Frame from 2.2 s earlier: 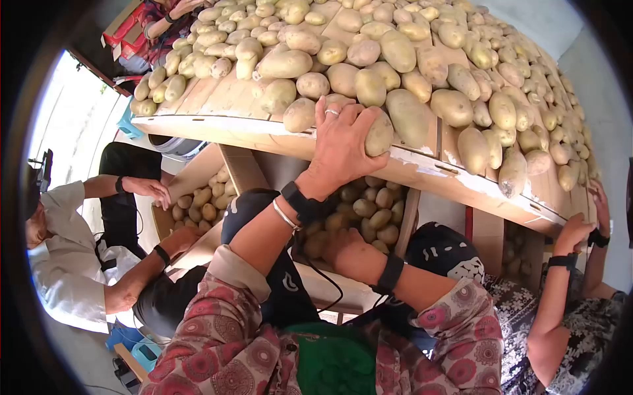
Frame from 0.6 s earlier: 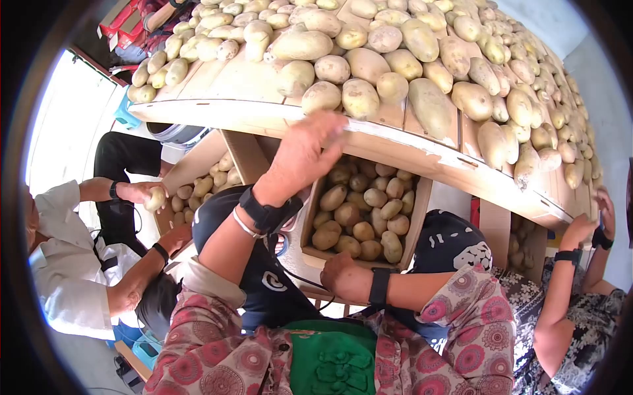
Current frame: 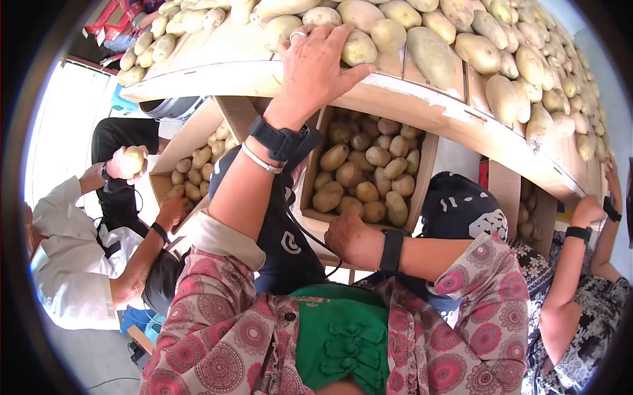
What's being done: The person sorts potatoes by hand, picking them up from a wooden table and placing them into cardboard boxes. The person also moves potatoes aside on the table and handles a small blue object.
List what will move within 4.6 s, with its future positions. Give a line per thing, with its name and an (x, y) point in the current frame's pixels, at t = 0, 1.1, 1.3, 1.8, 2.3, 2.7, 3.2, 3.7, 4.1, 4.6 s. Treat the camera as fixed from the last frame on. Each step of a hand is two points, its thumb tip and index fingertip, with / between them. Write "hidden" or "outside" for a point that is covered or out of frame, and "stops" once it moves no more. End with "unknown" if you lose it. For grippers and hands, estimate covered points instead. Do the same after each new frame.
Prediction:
yellow oblong potato: (358, 47) (380, 62) (379, 63) (380, 54) (385, 167) (372, 172) stops
pale oval potato: (312, 49) (312, 49) (312, 49) (312, 49) (312, 49) (312, 49) (322, 47) (377, 109) hidden hidden
left hand: (368, 65)/(351, 28) (379, 82)/(360, 38) (375, 82)/(369, 39) (378, 73)/(386, 32) (365, 170)/(390, 151) (349, 65)/(352, 62) (332, 68)/(326, 32) (385, 132)/(394, 95) (375, 100)/(370, 91) (281, 33)/(253, 7)
right hand: (342, 247)/(343, 239) (348, 242)/(347, 241) (347, 243)/(347, 241) (346, 247)/(344, 242) (342, 257)/(338, 245) (337, 251)/(337, 245) (338, 250)/(338, 244) (346, 262)/(340, 252) (336, 254)/(336, 251) (321, 243)/(321, 240)

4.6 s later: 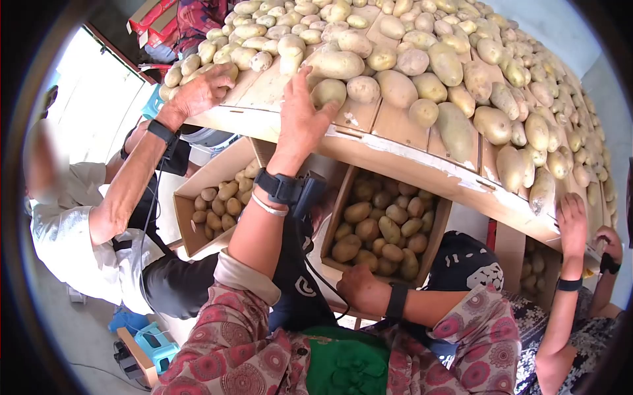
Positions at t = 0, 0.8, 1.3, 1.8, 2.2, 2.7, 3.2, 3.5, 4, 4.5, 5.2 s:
large yellow potato: (337, 65) (352, 71) (346, 62) (311, 42) (404, 179) (386, 202) hidden hidden hidden hidden hidden
round pinkish speckled potato: (363, 89) (363, 89) (363, 89) (363, 89) (363, 89) (363, 89) (363, 89) (363, 89) (371, 103) (378, 133) (295, 86)
left hand: (331, 99)/(309, 68) (353, 85)/(331, 59) (350, 75)/(322, 57) (312, 53)/(296, 46) (393, 190)/(400, 156) (375, 206)/(380, 197) (394, 186)/(397, 178) (356, 106)/(356, 80) (379, 111)/(366, 87) (384, 149)/(386, 119) (307, 90)/(294, 63)
right hand: (338, 288)/(338, 285) (352, 294)/(353, 291) (347, 295)/(348, 290) (347, 288)/(348, 281) (353, 303)/(348, 293) (355, 308)/(347, 296) (345, 304)/(345, 293) (341, 302)/(345, 289) (347, 294)/(348, 288) (352, 296)/(351, 295) (341, 301)/(344, 295)

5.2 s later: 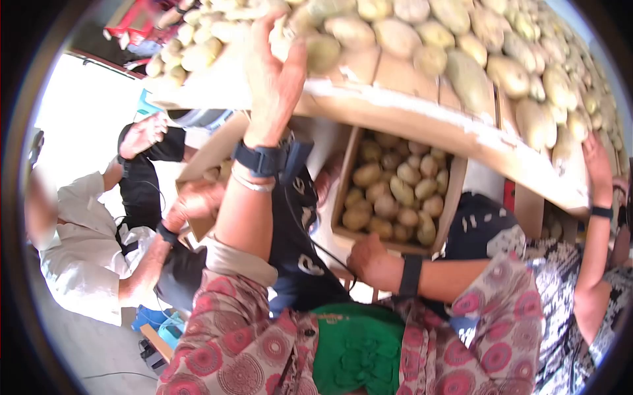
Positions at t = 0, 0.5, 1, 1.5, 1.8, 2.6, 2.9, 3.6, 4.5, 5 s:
round pinkish speckled potato: (284, 39) (295, 39) (303, 40) stops
greenish oval potato: (320, 52) (321, 49) (372, 90) (405, 175) hidden hidden hidden hidden hidden hidden
large long greenish potato: (471, 86) (471, 86) (471, 86) (471, 86) (471, 86) (471, 86) (471, 95) (472, 91) (365, 188) (365, 188)
left hand: (298, 39)/(281, 11) (330, 61)/(306, 30) (387, 108)/(386, 76) (402, 187)/(411, 158) (425, 156)/(445, 135) (467, 85)/(493, 78) (466, 90)/(494, 85) (493, 94)/(489, 59) (381, 151)/(381, 136) (439, 102)/(456, 64)
right hand: (358, 273)/(360, 266) (353, 268)/(361, 263) (366, 271)/(367, 265) (362, 276)/(357, 265) (362, 267)/(361, 265) (375, 262)/(378, 260) (377, 263)/(378, 260) (380, 267)/(376, 264) (364, 279)/(361, 267) (363, 271)/(362, 262)

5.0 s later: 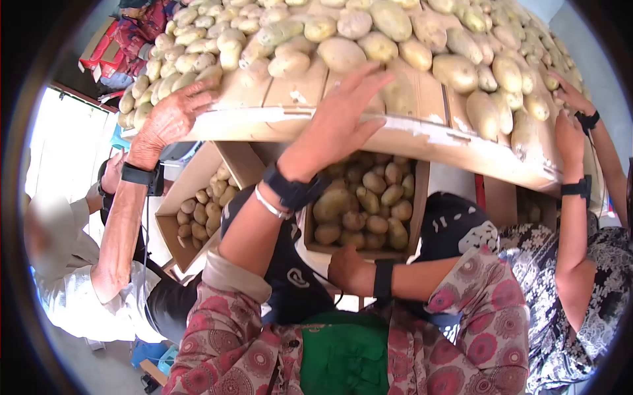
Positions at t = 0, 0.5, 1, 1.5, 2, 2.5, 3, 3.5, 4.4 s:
small yellow potato: (396, 91) (402, 103) (396, 163) hidden hidden hidden hidden hidden hidden
smooth pinkish oval potato: (342, 55) (342, 55) (342, 55) (342, 55) (347, 57) (350, 73) (370, 111) (379, 173) hidden
tan oval potato: (289, 64) (289, 64) (289, 64) (289, 64) (289, 64) (289, 64) (289, 64) (289, 64) (317, 76)
left hand: (380, 118)/(391, 79) (403, 117)/(411, 87) (390, 176)/(412, 146) (358, 87)/(365, 65) (362, 73)/(348, 40) (362, 76)/(342, 52) (373, 138)/(380, 94) (373, 185)/(384, 155) (323, 87)/(319, 60)
right hand: (340, 281)/(339, 273) (351, 280)/(346, 268) (352, 252)/(342, 238) (329, 253)/(324, 244) (346, 267)/(345, 262) (359, 285)/(351, 272) (358, 289)/(348, 278) (348, 275)/(348, 275) (350, 274)/(347, 273)

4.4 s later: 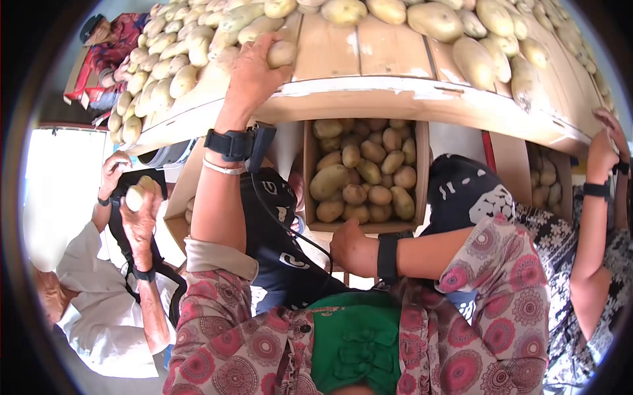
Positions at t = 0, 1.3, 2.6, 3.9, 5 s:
tan oblong potato: (474, 62) (474, 62) (474, 62) (435, 75) hidden
left hand: (286, 64)/(276, 36) (231, 66)/(210, 47) (397, 142)/(406, 126) (257, 63)/(262, 52) (264, 59)/(269, 50)
right hand: (351, 258)/(349, 257) (348, 263)/(350, 259) (348, 250)/(349, 239) (432, 90)/(432, 45) (517, 73)/(543, 68)

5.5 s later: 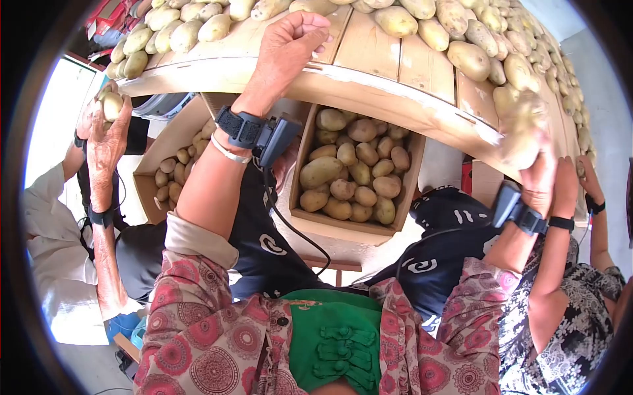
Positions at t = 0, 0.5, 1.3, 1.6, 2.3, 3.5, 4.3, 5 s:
long blemished potato: (522, 133) (473, 132) (400, 137) stops
small yellow oval potato: (540, 109) (540, 109) (540, 109) (540, 109) (540, 109) (539, 113) (390, 148) hidden
left hand: (326, 31)/(332, 24) (330, 32)/(334, 26) (334, 37)/(340, 31) (339, 38)/(343, 33) (341, 36)/(345, 33) (351, 44)/(354, 41) (327, 33)/(328, 28) (334, 35)/(340, 30)
right hand: (535, 130)/(519, 108) (365, 176)/(347, 165) (497, 103)/(517, 95) (495, 104)/(517, 97) (370, 135)/(370, 102) (536, 104)/(539, 107) (387, 161)/(385, 143) (511, 82)/(521, 74)

